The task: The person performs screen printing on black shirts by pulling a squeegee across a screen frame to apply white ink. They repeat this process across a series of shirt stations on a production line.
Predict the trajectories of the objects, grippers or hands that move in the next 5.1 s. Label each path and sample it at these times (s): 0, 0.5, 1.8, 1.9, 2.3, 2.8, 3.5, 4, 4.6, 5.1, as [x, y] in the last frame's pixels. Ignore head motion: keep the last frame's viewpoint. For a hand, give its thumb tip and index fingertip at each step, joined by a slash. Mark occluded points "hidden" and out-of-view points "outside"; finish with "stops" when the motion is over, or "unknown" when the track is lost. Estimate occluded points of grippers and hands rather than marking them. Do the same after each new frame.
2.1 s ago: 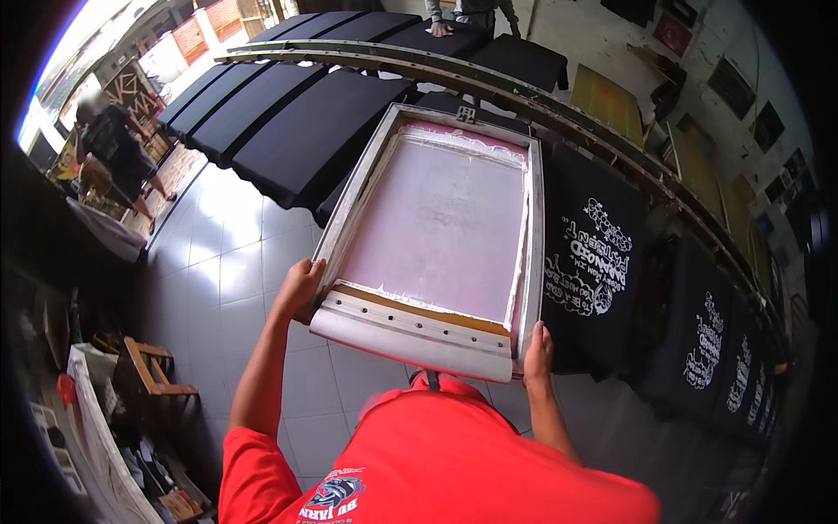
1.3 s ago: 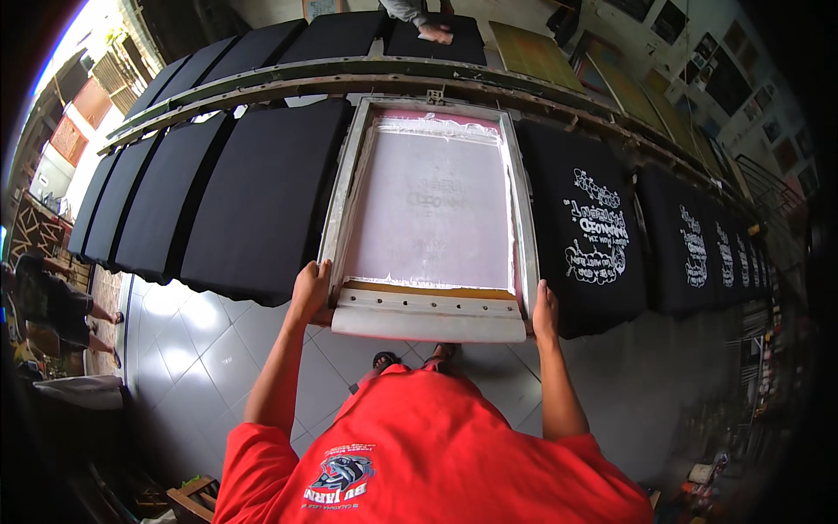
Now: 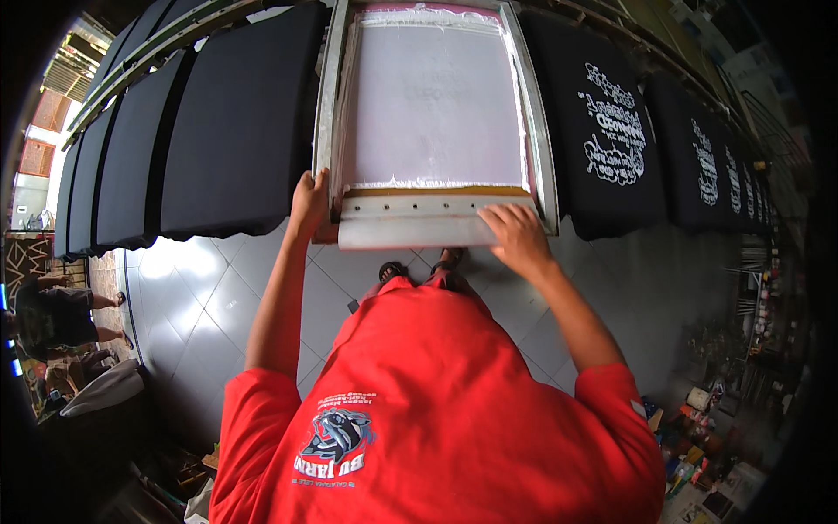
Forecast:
metal-handled squeegee with yellow blade: [435, 219] [426, 157] [426, 158] [427, 159] [421, 212] [425, 202] [442, 189] [443, 98] [435, 16] [439, 134]
left hand: [323, 169]/[321, 185] [313, 162]/[315, 172] [424, 209]/[422, 197] [427, 218]/[427, 213] [489, 397]/[494, 385] [40, 360]/[34, 341] [367, 201]/[367, 187] [353, 111]/[360, 101] [371, 21]/[377, 10] [360, 154]/[363, 137]
right hand: [492, 245]/[484, 211] [491, 168]/[488, 140] [489, 172]/[487, 146] [490, 172]/[488, 150] [487, 224]/[481, 198] [490, 220]/[484, 197] [512, 200]/[514, 172] [528, 122]/[524, 109] [491, 27]/[493, 19] [518, 154]/[509, 134]

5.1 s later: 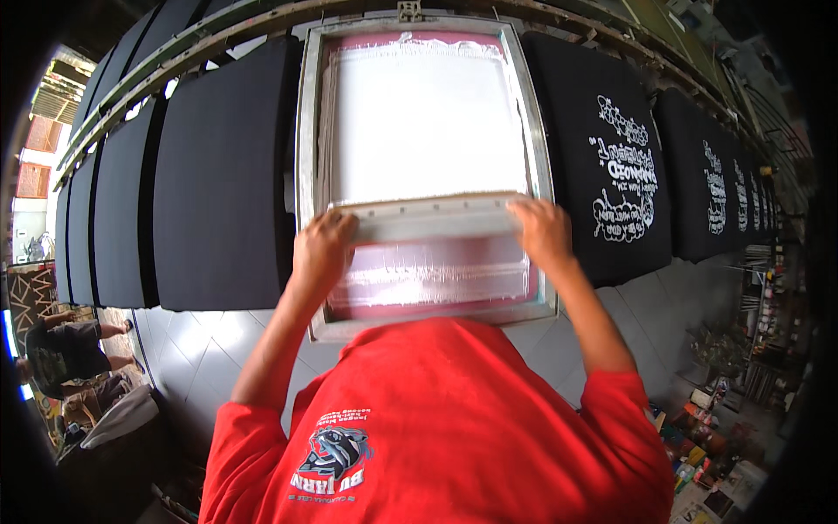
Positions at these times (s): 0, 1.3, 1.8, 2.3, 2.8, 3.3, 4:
metal-handled squeegee with yellow blade: [432, 219] [420, 48] [429, 186] [430, 257] [429, 301] [419, 131] [429, 216]
left hand: [347, 242]/[349, 225] [344, 58]/[350, 43] [346, 215]/[352, 189] [348, 273]/[342, 261] [347, 319]/[353, 299] [339, 148]/[352, 131] [330, 240]/[338, 219]
right hand: [521, 226]/[512, 205] [494, 54]/[490, 41] [512, 196]/[506, 173] [516, 256]/[516, 241] [515, 303]/[505, 281] [505, 143]/[489, 115] [529, 227]/[522, 204]

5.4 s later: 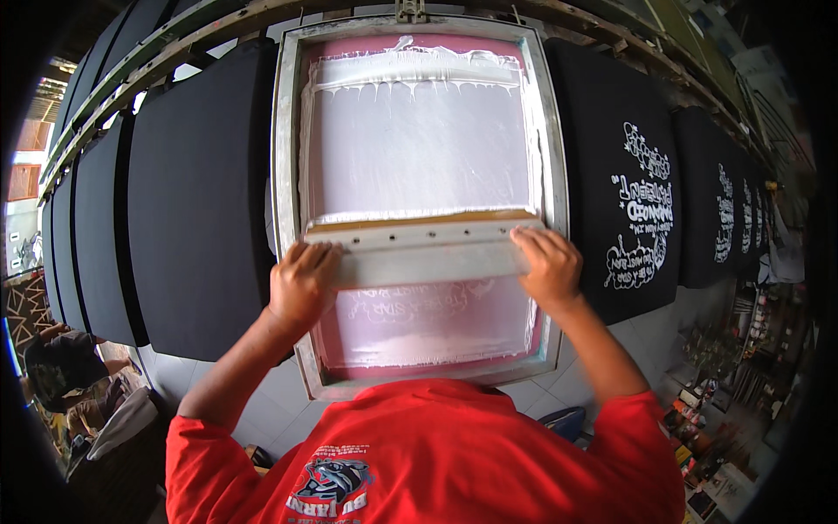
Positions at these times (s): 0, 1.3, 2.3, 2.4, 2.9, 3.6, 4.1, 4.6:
metal-handled squeegee with yellow blade: [424, 250] [429, 244] [427, 331] [427, 323] [422, 100] [431, 374] [428, 303] [426, 68]
left hand: [323, 268]/[337, 249] [336, 268]/[334, 247] [337, 346]/[347, 331] [337, 336]/[346, 321] [328, 117]/[332, 99] [342, 384]/[346, 372] [336, 318]/[347, 303] [332, 82]/[335, 62]
right hand: [529, 254]/[516, 231] [526, 246]/[516, 225] [520, 332]/[512, 314] [521, 323]/[513, 304] [509, 116]/[506, 96] [523, 366]/[518, 351] [528, 300]/[516, 283] [505, 89]/[506, 69]

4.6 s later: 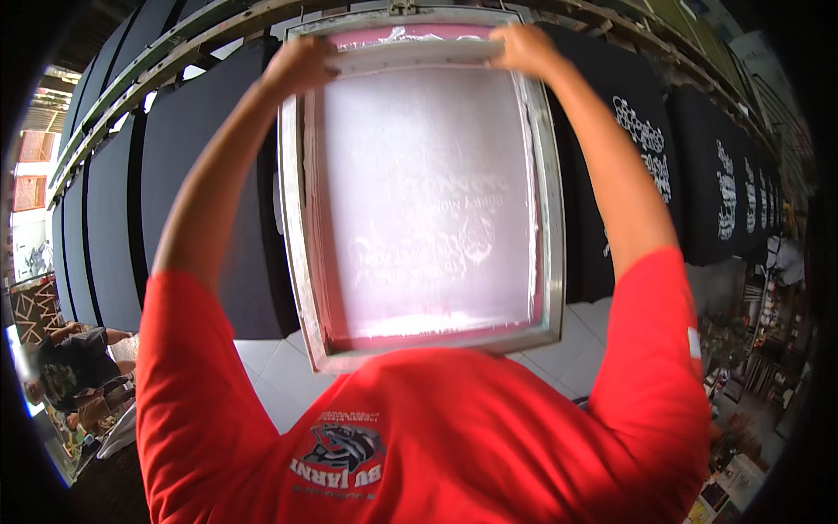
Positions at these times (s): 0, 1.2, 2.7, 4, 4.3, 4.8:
metal screen printing frame with pink mesh: [423, 187] [423, 187] [326, 208] [203, 230] stops
metal-handled squeegee with yellow blade: [414, 56] [433, 293] [248, 325] stops
left hand: [329, 75]/[331, 57] [375, 362]/[365, 336] [200, 326]/[215, 316] [161, 317]/[176, 326] stops
right hand: [490, 71]/[491, 53] [495, 344]/[510, 318] [492, 329]/[484, 327] [311, 313]/[320, 314] [317, 317]/[328, 316] [322, 316]/[335, 312]

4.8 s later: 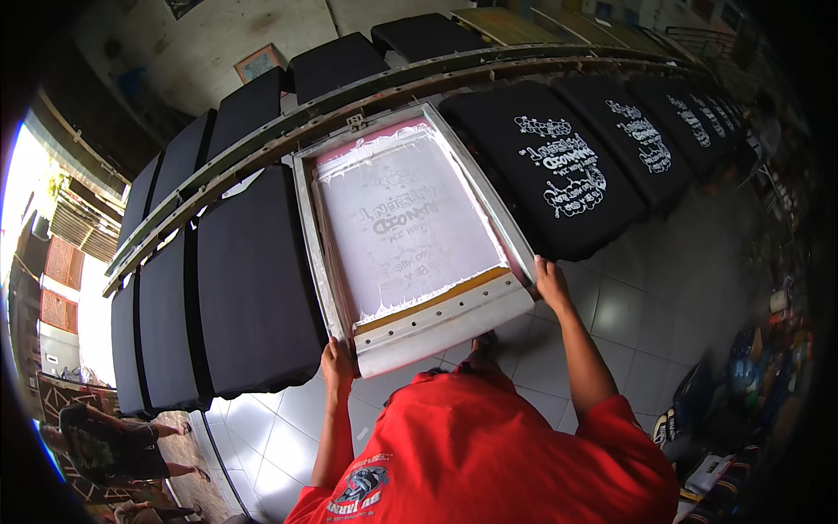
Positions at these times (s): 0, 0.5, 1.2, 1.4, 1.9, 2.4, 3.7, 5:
left hand: [330, 337]/[345, 352] [326, 334]/[341, 346] [524, 274]/[533, 237] [568, 280]/[580, 249] [605, 259]/[615, 221] [602, 260]/[612, 221] [624, 394]/[627, 366] [359, 422]/[363, 420]
right hand: [537, 256]/[536, 267] [533, 255]/[531, 270] [600, 238]/[588, 241] [603, 241]/[595, 244] [609, 245]/[603, 248] [608, 246]/[603, 248] [544, 431]/[547, 439] [520, 412]/[516, 413]

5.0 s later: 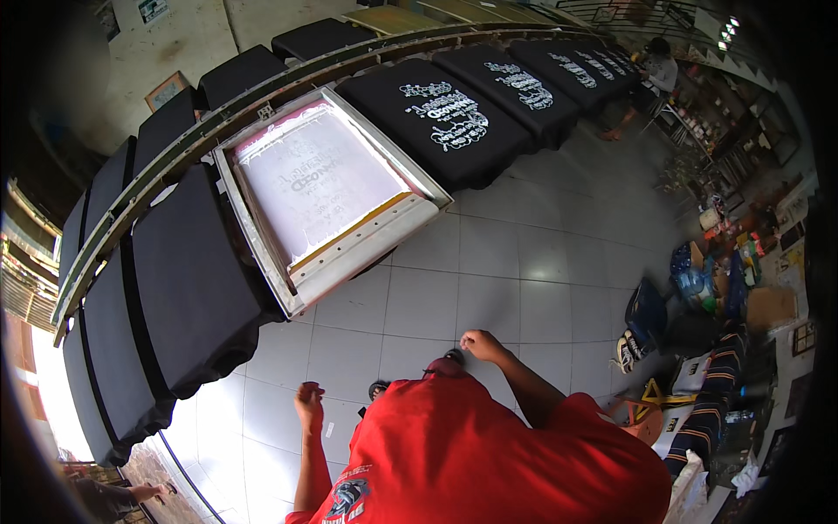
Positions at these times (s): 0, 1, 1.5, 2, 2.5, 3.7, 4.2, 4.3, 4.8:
metal-handled squeegee with yellow blade: [363, 248] [363, 248] [363, 248] [363, 248] [360, 255] [349, 240] [352, 243] [353, 243] [328, 193]
left hand: [315, 390]/[317, 386] [268, 306]/[274, 306] [278, 297]/[283, 297] [265, 311]/[275, 308] [273, 308]/[284, 309] [367, 391]/[457, 228] [354, 340]/[438, 198] [340, 338]/[438, 196] [300, 323]/[442, 203]
right hand: [465, 341]/[463, 344] [442, 200]/[435, 207] [450, 196]/[442, 202] [432, 226]/[429, 199] [422, 229]/[405, 213] [412, 209]/[396, 195] [421, 223]/[404, 207] [421, 222]/[403, 205] [435, 209]/[380, 243]

